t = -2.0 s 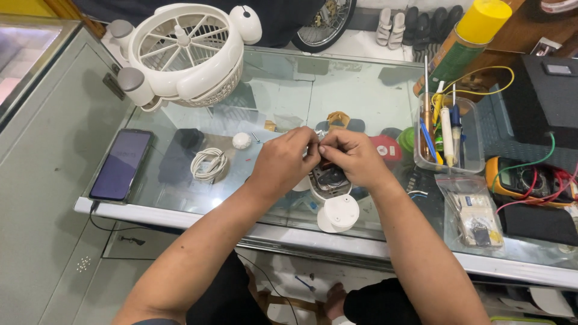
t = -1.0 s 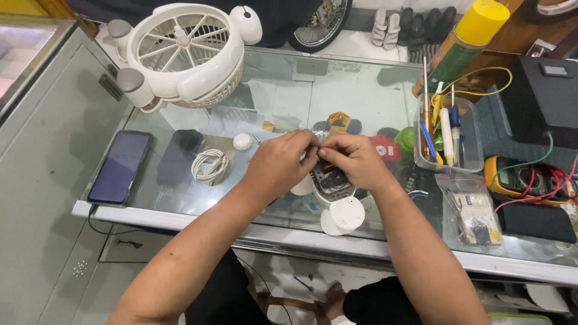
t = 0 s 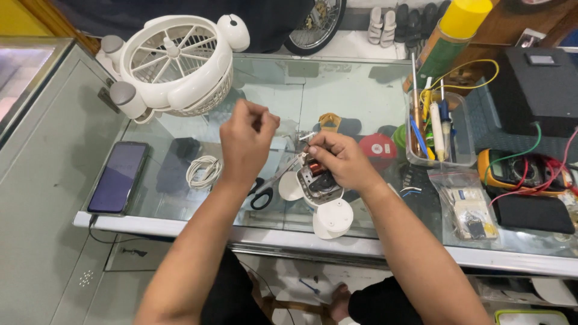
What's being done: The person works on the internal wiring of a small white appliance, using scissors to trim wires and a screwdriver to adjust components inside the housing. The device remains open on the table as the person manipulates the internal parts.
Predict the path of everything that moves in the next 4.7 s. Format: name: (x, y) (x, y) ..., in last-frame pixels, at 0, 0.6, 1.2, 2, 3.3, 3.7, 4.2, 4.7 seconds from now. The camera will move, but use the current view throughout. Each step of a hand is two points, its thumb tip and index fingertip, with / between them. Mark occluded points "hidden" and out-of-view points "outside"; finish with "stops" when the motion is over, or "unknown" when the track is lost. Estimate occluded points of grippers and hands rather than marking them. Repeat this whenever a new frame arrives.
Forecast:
green lighter: hidden hidden (291, 123) (257, 105) hidden (291, 157) (299, 154) (299, 154)
left hand: (265, 113)/(265, 114) (273, 169)/(283, 169) (270, 166)/(276, 166) (264, 99)/(260, 88) (295, 132)/(298, 147) (295, 140)/(296, 160) stops
right hand: (311, 148)/(306, 149) (312, 149)/(309, 150) (385, 135)/(379, 126) (353, 138)/(347, 134) (317, 150)/(309, 147) (317, 155)/(314, 148) stops

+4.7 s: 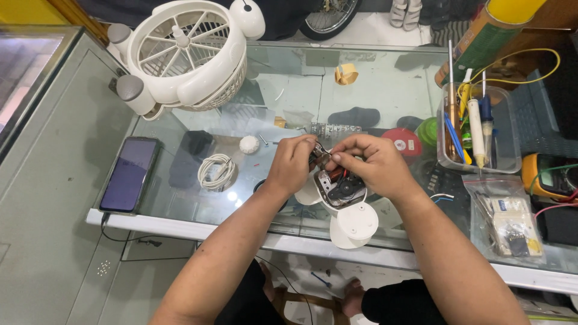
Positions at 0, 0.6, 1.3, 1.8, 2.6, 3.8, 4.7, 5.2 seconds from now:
green lighter: (314, 157) (315, 156) (311, 154) (288, 135) (295, 130) (289, 134) stops
left hand: (310, 141)/(314, 160) (310, 141)/(314, 159) (306, 136)/(311, 155) (277, 118)/(301, 133) (292, 121)/(299, 116) (262, 108)/(271, 72) (294, 95)/(304, 120) (315, 138)/(319, 135)
right hand: (332, 161)/(328, 154) (333, 162)/(329, 156) (332, 161)/(328, 155) (331, 161)/(328, 155) (333, 163)/(327, 156) (333, 161)/(327, 158) (345, 161)/(338, 158) (360, 140)/(346, 122)

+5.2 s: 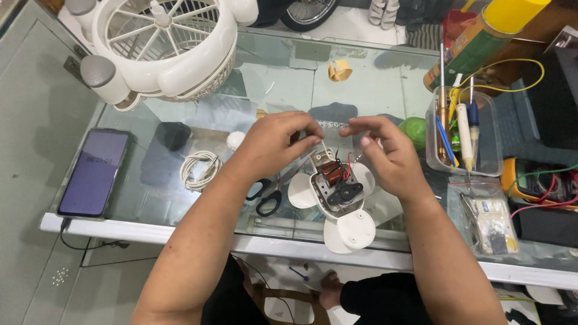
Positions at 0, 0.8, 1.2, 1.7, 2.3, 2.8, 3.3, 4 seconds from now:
green lighter: (291, 133) (284, 130) (291, 119) (290, 119) hidden hidden (312, 148) (313, 148)
left hand: (317, 138)/(322, 134) (282, 114)/(287, 108) (290, 122)/(286, 118) (303, 109)/(309, 121) (313, 136)/(301, 160) (316, 137)/(306, 160) (310, 131)/(309, 153) (311, 132)/(312, 155)
right hand: (363, 141)/(349, 122) (339, 153)/(337, 144) (334, 157)/(325, 137) (334, 163)/(331, 155) (331, 157)/(327, 148) (330, 155)/(334, 141) stops

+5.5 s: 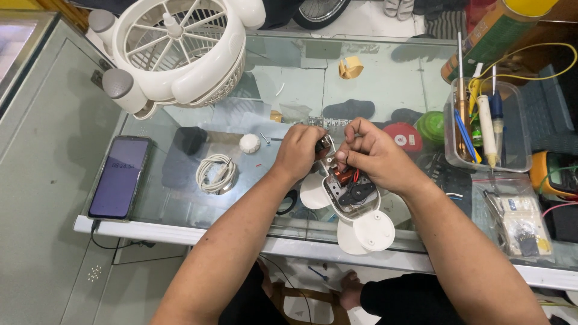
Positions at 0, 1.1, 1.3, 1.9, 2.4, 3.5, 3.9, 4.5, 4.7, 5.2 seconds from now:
green lighter: (322, 147) (318, 144) (320, 145) (254, 98) (295, 124) stops
left hand: (323, 130)/(325, 152) (321, 129)/(321, 155) (321, 130)/(319, 154) (261, 104)/(256, 87) (294, 124)/(291, 112) (326, 148)/(327, 148) (275, 116)/(284, 112) (287, 124)/(292, 120) (320, 147)/(325, 135) (327, 143)/(328, 145)
right hand: (336, 156)/(345, 142) (337, 156)/(345, 141) (336, 155)/(345, 141) (340, 162)/(335, 149) (339, 159)/(334, 151) (338, 159)/(342, 155) stops

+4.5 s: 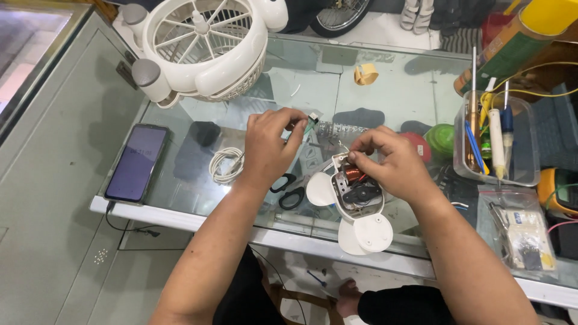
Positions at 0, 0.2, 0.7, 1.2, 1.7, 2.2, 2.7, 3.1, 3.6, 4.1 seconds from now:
left hand: (303, 122)/(307, 118) (333, 145)/(339, 133) (340, 142)/(341, 144) (329, 137)/(336, 138) (329, 144)/(334, 134) (336, 146)/(341, 141) (314, 132)/(320, 133) (341, 147)/(344, 143) (305, 126)/(297, 142) (199, 194)/(201, 193)
right hand: (352, 158)/(352, 151) (350, 158)/(352, 151) (349, 154)/(351, 152) (347, 153)/(346, 150) (349, 157)/(351, 153) (349, 156)/(349, 152) (349, 157)/(349, 154) (350, 157)/(349, 152) (356, 155)/(352, 147) (397, 125)/(392, 118)

